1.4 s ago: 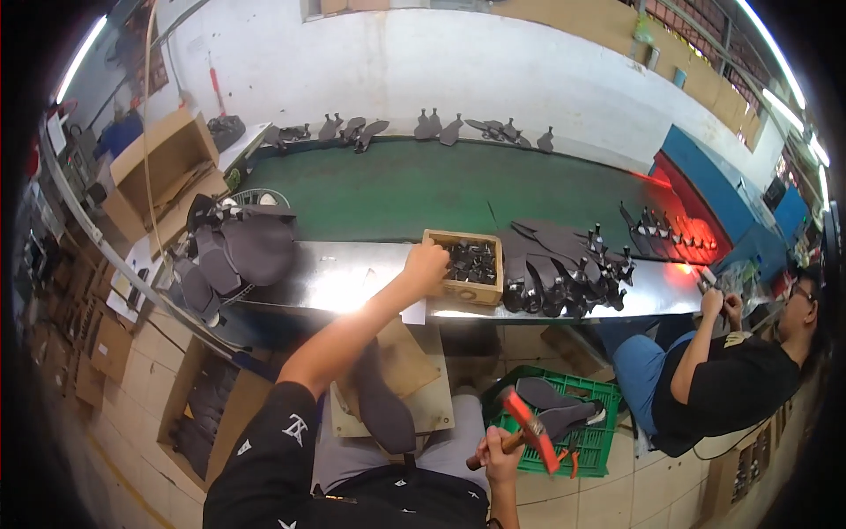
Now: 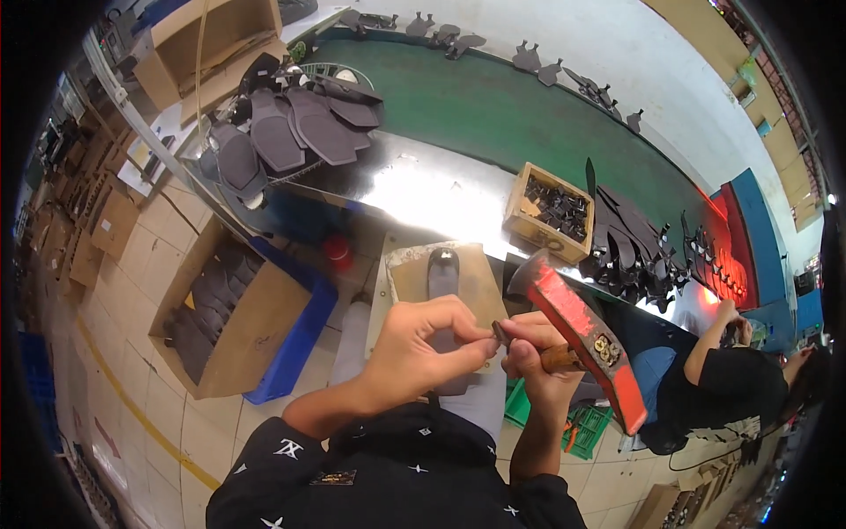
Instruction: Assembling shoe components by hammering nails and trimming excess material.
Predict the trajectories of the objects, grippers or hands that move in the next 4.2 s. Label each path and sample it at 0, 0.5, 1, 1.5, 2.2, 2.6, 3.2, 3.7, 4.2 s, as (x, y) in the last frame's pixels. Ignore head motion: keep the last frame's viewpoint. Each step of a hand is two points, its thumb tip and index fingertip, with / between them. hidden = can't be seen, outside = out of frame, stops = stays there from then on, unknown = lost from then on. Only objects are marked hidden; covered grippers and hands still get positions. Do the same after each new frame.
red-headed hammer with wooden handle: (582, 346) (590, 345) (499, 233) (489, 226) (491, 230) (488, 231) (502, 262) (476, 272) (471, 274)
dark grey heeled shoe sole: (444, 288) (444, 288) (446, 325) (451, 329) (454, 335) stops
small black heel tip with pin: (501, 333) (507, 352) (471, 264) (452, 258) (457, 262) (452, 259) (453, 262) hidden hidden
left hand: (485, 352)/(478, 347) (491, 360)/(495, 362) (455, 265)/(453, 241) (446, 274)/(441, 258) (451, 273)/(444, 258) (455, 273)/(454, 251) (455, 276)/(456, 256) (448, 274)/(451, 256) (448, 278)/(450, 248)
right hand: (510, 342)/(509, 325) (504, 360)/(509, 331) (478, 264)/(472, 257) (462, 248)/(458, 248) (466, 249)/(466, 249) (460, 251)/(465, 255) (497, 303)/(505, 264) (483, 310)/(491, 268) (478, 315)/(486, 280)

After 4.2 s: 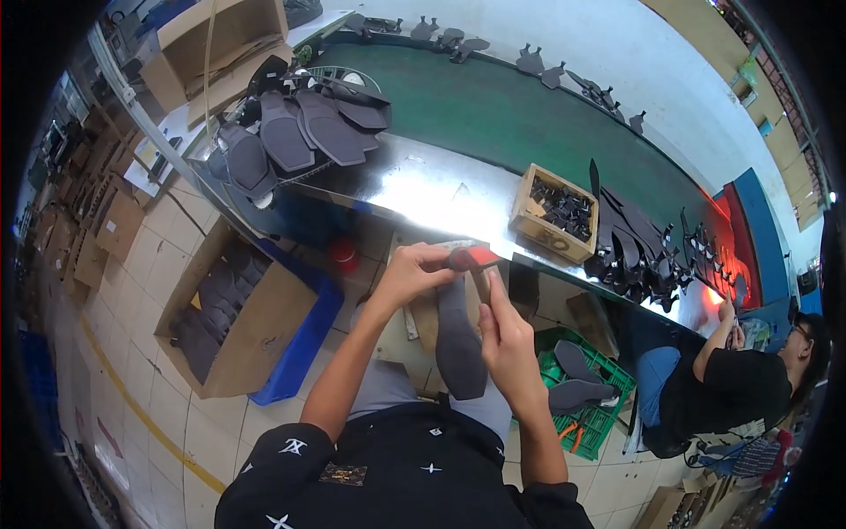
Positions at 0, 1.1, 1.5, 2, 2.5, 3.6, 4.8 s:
red-headed hammer with wooden handle: (477, 274) (492, 269) (465, 298) stops
dark grey heeled shoe sole: (457, 337) (450, 407) (451, 462) (464, 481) (483, 491) (473, 501) (570, 399)
small black heel tip with pin: hidden (471, 338) (492, 401) (528, 443) (553, 467) (536, 443) hidden
left hand: (454, 278)/(455, 248) (464, 351)/(468, 343) (483, 424)/(481, 427) (505, 466)/(511, 445) (535, 481)/(538, 477) (528, 465)/(512, 460) (583, 383)/(588, 368)
right hand: (484, 313)/(491, 278) (502, 305)/(505, 271) (493, 374)/(481, 345) (531, 457)/(518, 422) (549, 479)/(551, 452) (587, 386)/(564, 398) (575, 403)/(574, 410)

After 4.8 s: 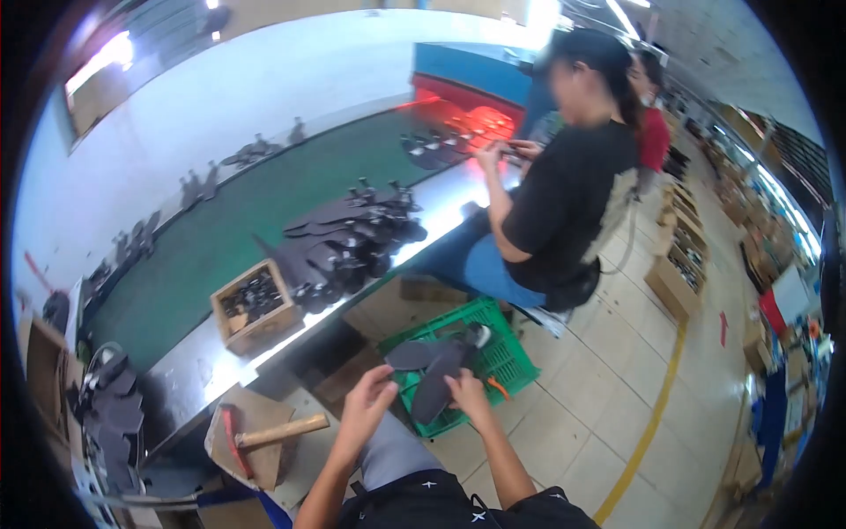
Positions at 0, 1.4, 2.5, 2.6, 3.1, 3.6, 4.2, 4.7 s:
red-headed hammer with wooden handle: (258, 436) (258, 436) (269, 440) (267, 436) (343, 401) (304, 413) (421, 373) (430, 379)
dark grey heeled shoe sole: (439, 381) (394, 402) stops
dark grey heeled shoe sole: hidden (229, 495) (241, 487) (224, 496) (259, 483) (235, 511) (274, 470) (274, 470)
square brown-topped hammering block: (251, 439) (251, 439) (269, 440) stops
left hand: (393, 388)/(389, 370) (189, 465)/(198, 460) (186, 461)/(192, 445) (172, 469)/(171, 450) (206, 427)/(220, 409) (186, 464)/(196, 440) (223, 360)/(215, 352) (245, 320)/(240, 318)
right hand: (446, 378)/(456, 379) (291, 450)/(264, 398) (308, 454)/(299, 394) (309, 448)/(310, 389) (341, 422)/(335, 413) (308, 434)/(308, 430) (409, 393)/(419, 403) (408, 395)/(406, 398)

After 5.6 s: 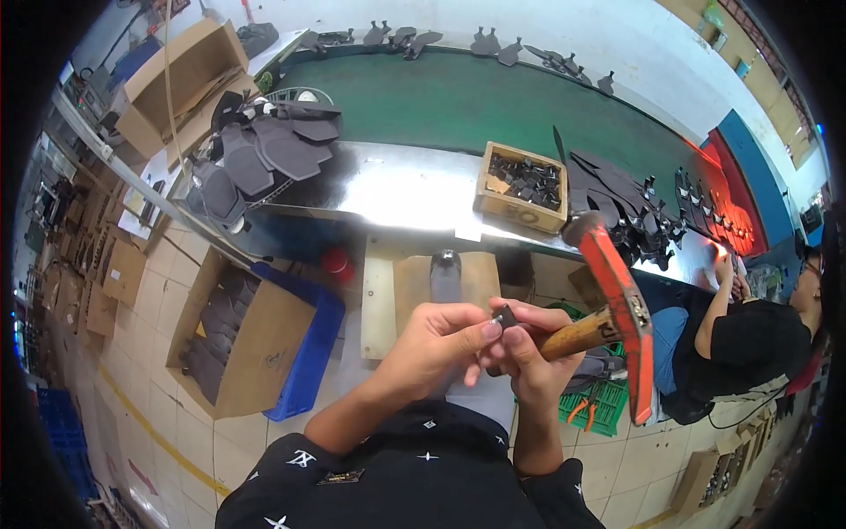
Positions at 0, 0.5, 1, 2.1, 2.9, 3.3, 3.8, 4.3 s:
red-headed hammer with wooden handle: (601, 324) (513, 247) (448, 263) (555, 325) (493, 283) (456, 320) stops
dark grey heeled shoe sole: (446, 288) (440, 335) (444, 349) (445, 352) (443, 413) (419, 452) (382, 488) (330, 276)
small black heel tip with pin: (504, 317) (469, 270) hidden (453, 279) (456, 346) (463, 400) (465, 463) hidden
left hand: (487, 322)/(500, 334) (454, 270)/(450, 252) (450, 284)/(447, 263) (455, 303)/(436, 233) (457, 375)/(438, 374) (454, 424)/(459, 429) (438, 486)/(451, 485) (271, 193)/(297, 190)
right hand: (502, 334)/(516, 310) (480, 276)/(478, 265) (468, 280)/(461, 262) (515, 354)/(528, 308) (501, 323)/(504, 284) (463, 413)/(451, 378) (463, 477)/(450, 444) (570, 326)/(564, 347)

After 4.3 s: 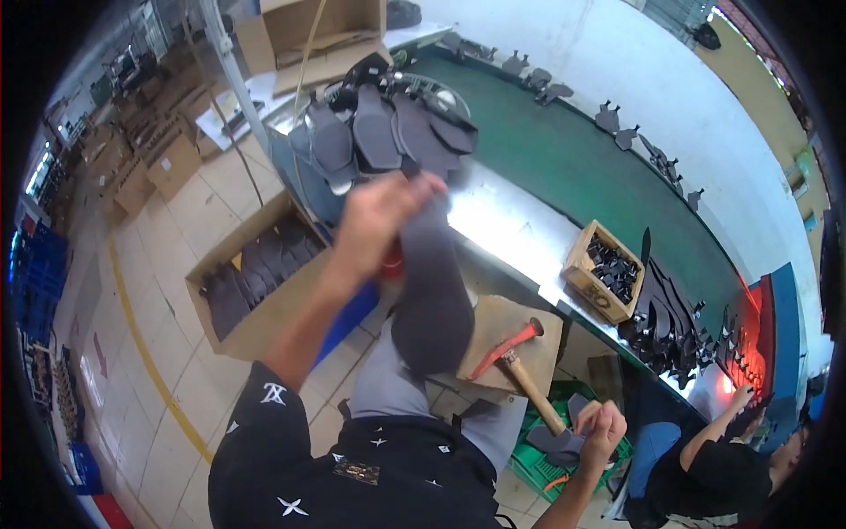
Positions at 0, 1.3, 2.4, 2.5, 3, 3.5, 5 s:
red-headed hammer with wooden handle: (518, 370) (518, 370) (605, 451) (601, 457) (566, 450) (623, 434) (616, 383)
dark grey heeled shoe sole: (431, 284) (722, 296) hidden hidden hidden hidden hidden
left hand: (423, 184)/(439, 191) (437, 175)/(445, 143) (526, 289)/(526, 259) (551, 270)/(554, 246) (567, 232)/(565, 229) (623, 266)/(621, 263) (534, 371)/(555, 350)
right hand: (603, 406)/(589, 422) (728, 311)/(736, 301) (583, 443)/(589, 430) (572, 445)/(566, 439) (549, 449)/(554, 442) (604, 424)/(609, 411) (560, 393)/(565, 387)

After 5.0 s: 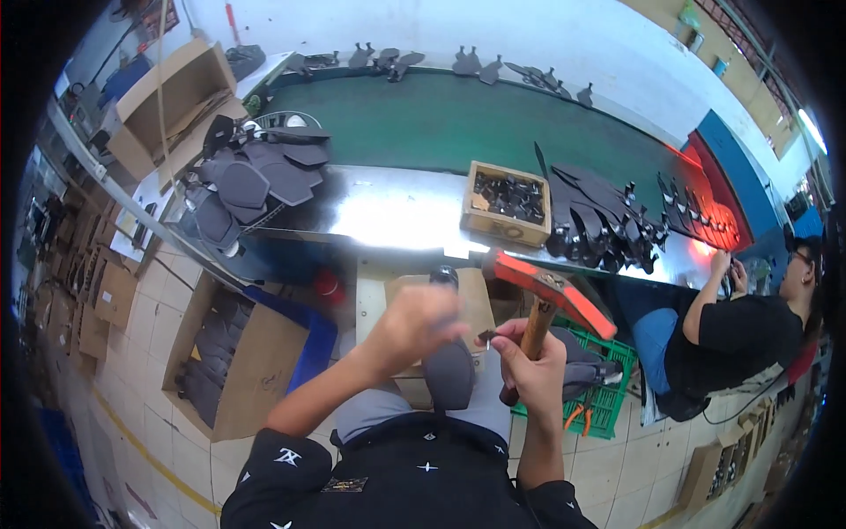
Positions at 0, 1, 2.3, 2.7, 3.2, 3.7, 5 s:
red-headed hammer with wooden handle: (542, 307) (431, 288) (472, 309) (510, 321) (445, 335) (458, 337) (458, 337)
dark grey heeled shoe sole: (448, 354) (448, 363) (451, 367) (450, 371) (441, 458) (433, 472) (355, 267)
small black heel tip with pin: (486, 337) hidden hidden (444, 303) (451, 397) (451, 407) hidden
left hand: (456, 332)/(461, 304) (441, 303)/(430, 284) (444, 319)/(419, 251) (441, 321)/(442, 292) (444, 419)/(447, 415) (449, 422)/(471, 433) (307, 172)/(324, 174)
right hand: (493, 341)/(498, 333) (453, 302)/(444, 283) (488, 357)/(496, 338) (491, 360)/(493, 337) (468, 351)/(459, 321) (468, 405)/(432, 404) (562, 326)/(537, 325)

